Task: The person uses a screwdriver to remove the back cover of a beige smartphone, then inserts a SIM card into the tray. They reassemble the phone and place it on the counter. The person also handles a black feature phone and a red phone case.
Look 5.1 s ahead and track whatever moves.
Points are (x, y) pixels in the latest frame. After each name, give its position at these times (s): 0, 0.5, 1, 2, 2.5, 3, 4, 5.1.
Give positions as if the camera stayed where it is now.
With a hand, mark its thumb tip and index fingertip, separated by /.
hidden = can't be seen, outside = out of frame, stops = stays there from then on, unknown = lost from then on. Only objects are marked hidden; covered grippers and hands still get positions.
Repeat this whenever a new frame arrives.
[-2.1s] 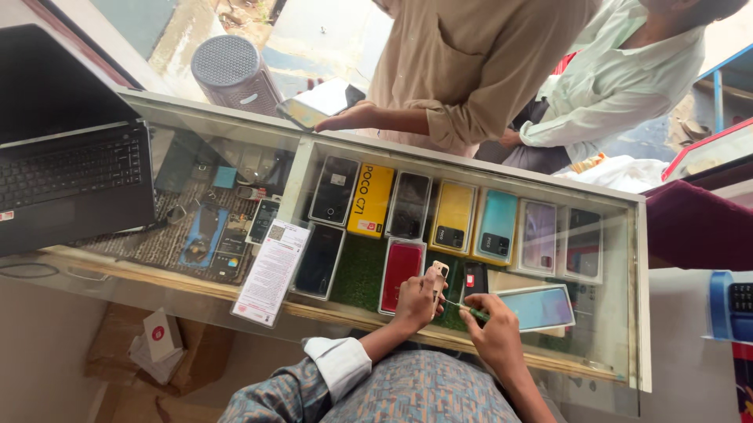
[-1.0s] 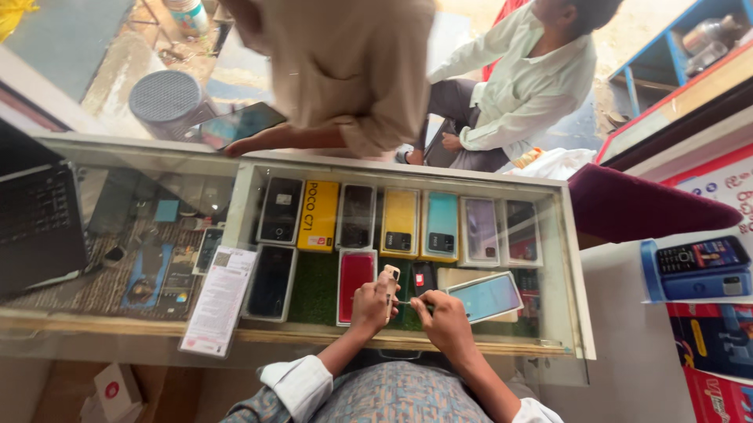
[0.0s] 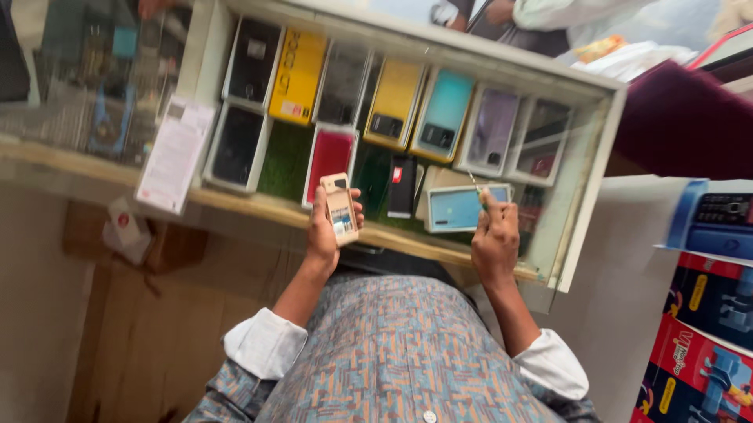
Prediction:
beige and black keypad phone: (339, 209) (335, 218) (320, 195) (372, 209) (393, 211) (386, 204) (355, 227) (378, 229)
small red SIM card: (397, 175) (397, 175) hidden hidden hidden (473, 234) (355, 258) (367, 261)
left hand: (315, 183)/(357, 188) (303, 195)/(354, 196) (294, 166)/(345, 182) (402, 232)/(401, 210) (424, 232)/(422, 212) (355, 167)/(419, 183) (312, 178)/(392, 190) (344, 183)/(413, 205)
right hand: (483, 211)/(483, 185) (435, 193)/(441, 175) (392, 182)/(401, 171) (415, 228)/(415, 227) (432, 233)/(430, 230) (486, 235)/(490, 222) (371, 262)/(365, 255) (373, 266)/(367, 247)

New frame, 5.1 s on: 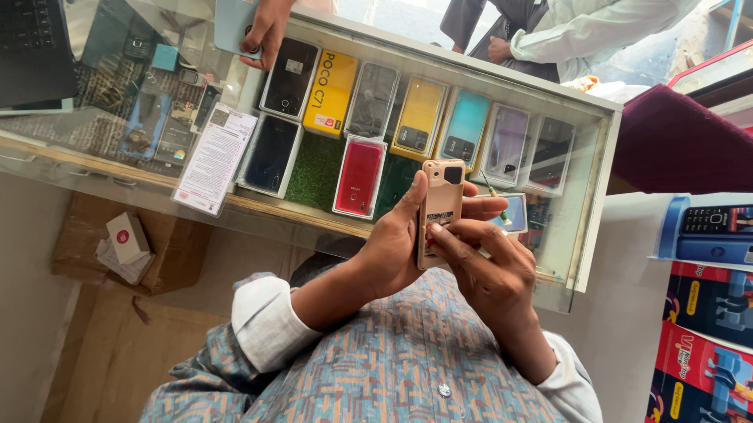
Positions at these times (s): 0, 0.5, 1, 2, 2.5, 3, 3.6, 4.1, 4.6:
beige and black keypad phone: (440, 211) (439, 211) (447, 215) (374, 223) (385, 228) (389, 220) (356, 207) (389, 288) outside
small red SIM card: (431, 241) hidden hidden (368, 232) (380, 239) (388, 231) (351, 217) (379, 288) outside
black phone back cover: hidden hidden hidden (432, 190) (432, 190) (432, 190) (426, 196) (423, 211) hidden
left hand: (411, 169)/(473, 189) (410, 173)/(469, 191) (422, 182)/(479, 202) (347, 190)/(393, 202) (351, 201)/(401, 201) (344, 204)/(393, 191) (338, 173)/(377, 189) (400, 244)/(425, 280) outside
right hand: (434, 247)/(434, 226) (437, 242)/(431, 224) (445, 241)/(439, 225) outside outside (430, 226)/(456, 202) (413, 217)/(439, 204) (416, 346)/(437, 346) outside

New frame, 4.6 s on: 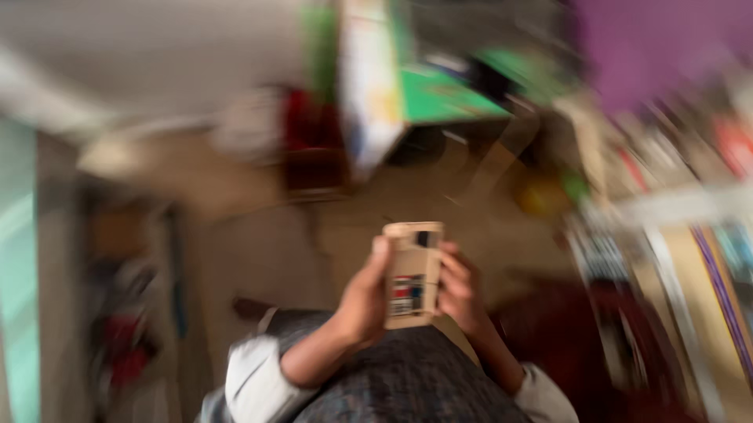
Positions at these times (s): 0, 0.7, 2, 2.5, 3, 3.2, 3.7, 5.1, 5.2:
beige and black keypad phone: (412, 274) (578, 215) (662, 173) (673, 168) (649, 181) (632, 190) (632, 183) (315, 407) (277, 407)
small red SIM card: (400, 288) (571, 219) (661, 178) (673, 174) (650, 189) (634, 198) (634, 191) (325, 411) (288, 411)
red phone battery: hidden hidden hidden hidden hidden hidden hidden (361, 288) (321, 303)
crumpled white tissue: hidden (748, 118) (720, 125) (711, 129) (703, 136) (703, 136) (703, 136) hidden hidden
left hand: (378, 231)/(450, 248) (572, 180)/(599, 211) (647, 145)/(661, 159) (661, 141)/(673, 155) (632, 160)/(643, 161) (613, 174)/(623, 165) (613, 163)/(623, 158) outside/(280, 391) outside/(239, 391)
right hand: (426, 270)/(428, 259) (576, 250)/(581, 252) (665, 150)/(667, 146) (675, 133)/(676, 130) unknown

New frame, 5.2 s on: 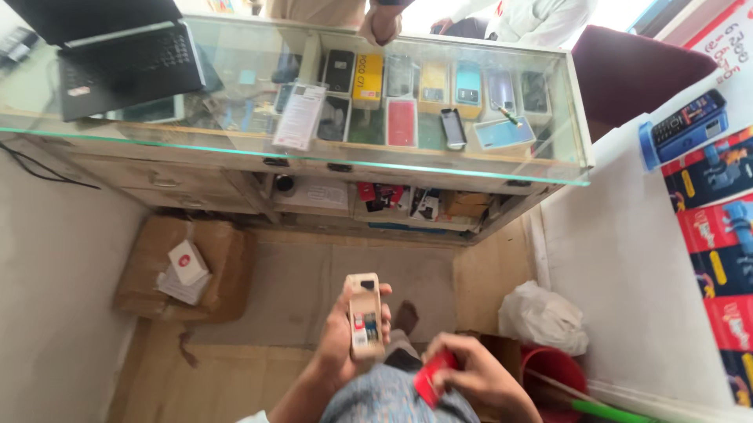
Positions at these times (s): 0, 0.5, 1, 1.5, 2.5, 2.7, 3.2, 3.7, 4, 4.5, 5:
beige and black keypad phone: (365, 316) (441, 190) (459, 115) (459, 95) (491, 98) (492, 100) (482, 115) (472, 101) (472, 106) (414, 109) (409, 125)
small red SIM card: (358, 324) (436, 197) (453, 120) (455, 100) hidden hidden hidden hidden hidden hidden hidden
red phone battery: (434, 377) (502, 175) (505, 126) (504, 111) (496, 94) (497, 93) (487, 109) (479, 108) (480, 112) (420, 114) (411, 127)
left hand: (346, 283)/(386, 290) (420, 159)/(459, 171) (444, 86)/(481, 102) (436, 74)/(474, 80) (466, 76)/(506, 89) (469, 77)/(503, 89) (472, 92)/(491, 102) (465, 95)/(472, 96) (469, 98)/(472, 99) (411, 93)/(412, 92) (386, 104)/(405, 108)
right hand: (434, 381)/(431, 362) (512, 174)/(510, 160) (521, 120)/(509, 118) (514, 108)/(505, 111) (499, 92)/(496, 75) (498, 92)/(499, 73) (488, 105)/(490, 82) (475, 121)/(479, 81) (485, 126)/(480, 88) (469, 130)/(476, 122) (457, 127)/(459, 118)

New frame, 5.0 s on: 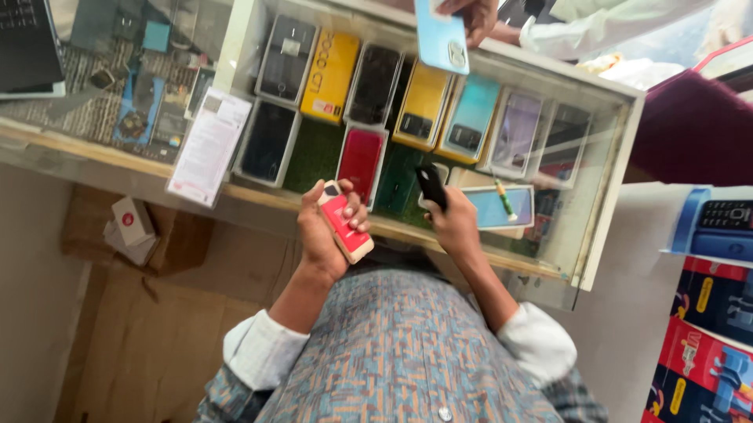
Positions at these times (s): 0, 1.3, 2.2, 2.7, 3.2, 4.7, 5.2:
beige and black keypad phone: (345, 221) (396, 229) (443, 204) (440, 216) (432, 230) (424, 216) (479, 220)
black phone back cover: (432, 189) (518, 238) (453, 218) (447, 222) (439, 236) hidden hidden
red phone battery: (347, 224) (399, 238) hidden hidden hidden hidden hidden
left hand: (318, 182)/(345, 190) (349, 175)/(418, 188) (451, 198)/(474, 170) (434, 178)/(465, 171) (419, 193)/(454, 197) (416, 219)/(425, 185) (460, 246)/(464, 207)
right hand: (428, 200)/(437, 183) (556, 236)/(489, 226) (451, 237)/(473, 187) (452, 250)/(444, 234) (476, 241)/(425, 251) (413, 239)/(451, 199) (472, 239)/(480, 209)

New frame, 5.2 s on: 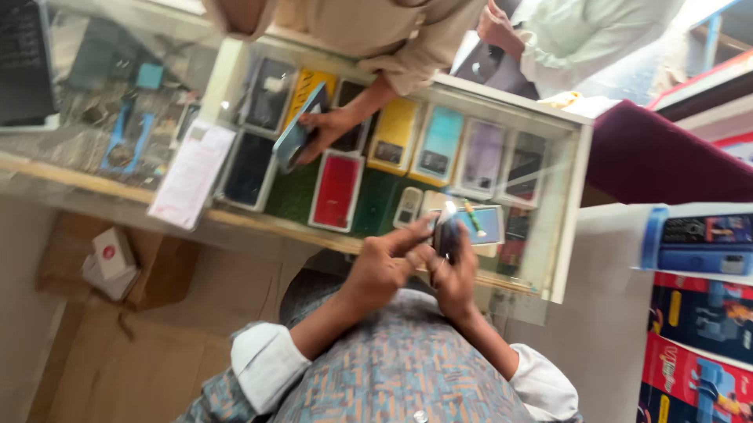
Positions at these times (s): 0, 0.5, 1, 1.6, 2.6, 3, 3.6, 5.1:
beige and black keypad phone: (446, 234) (509, 219) (481, 211) (415, 213) (437, 225) (431, 229) (417, 222) (416, 237)
left hand: (427, 256)/(430, 220) (425, 263)/(430, 246) (428, 235)/(428, 223) (409, 212)/(415, 200) (434, 236)/(429, 197) (426, 240)/(416, 192) (407, 232)/(410, 189) (423, 191)/(425, 203)
right hand: (441, 252)/(448, 224) (522, 216)/(502, 199) (484, 218)/(465, 190) (431, 226)/(418, 195) (451, 240)/(431, 208) (445, 247)/(426, 210) (426, 240)/(416, 205) (422, 258)/(418, 217)

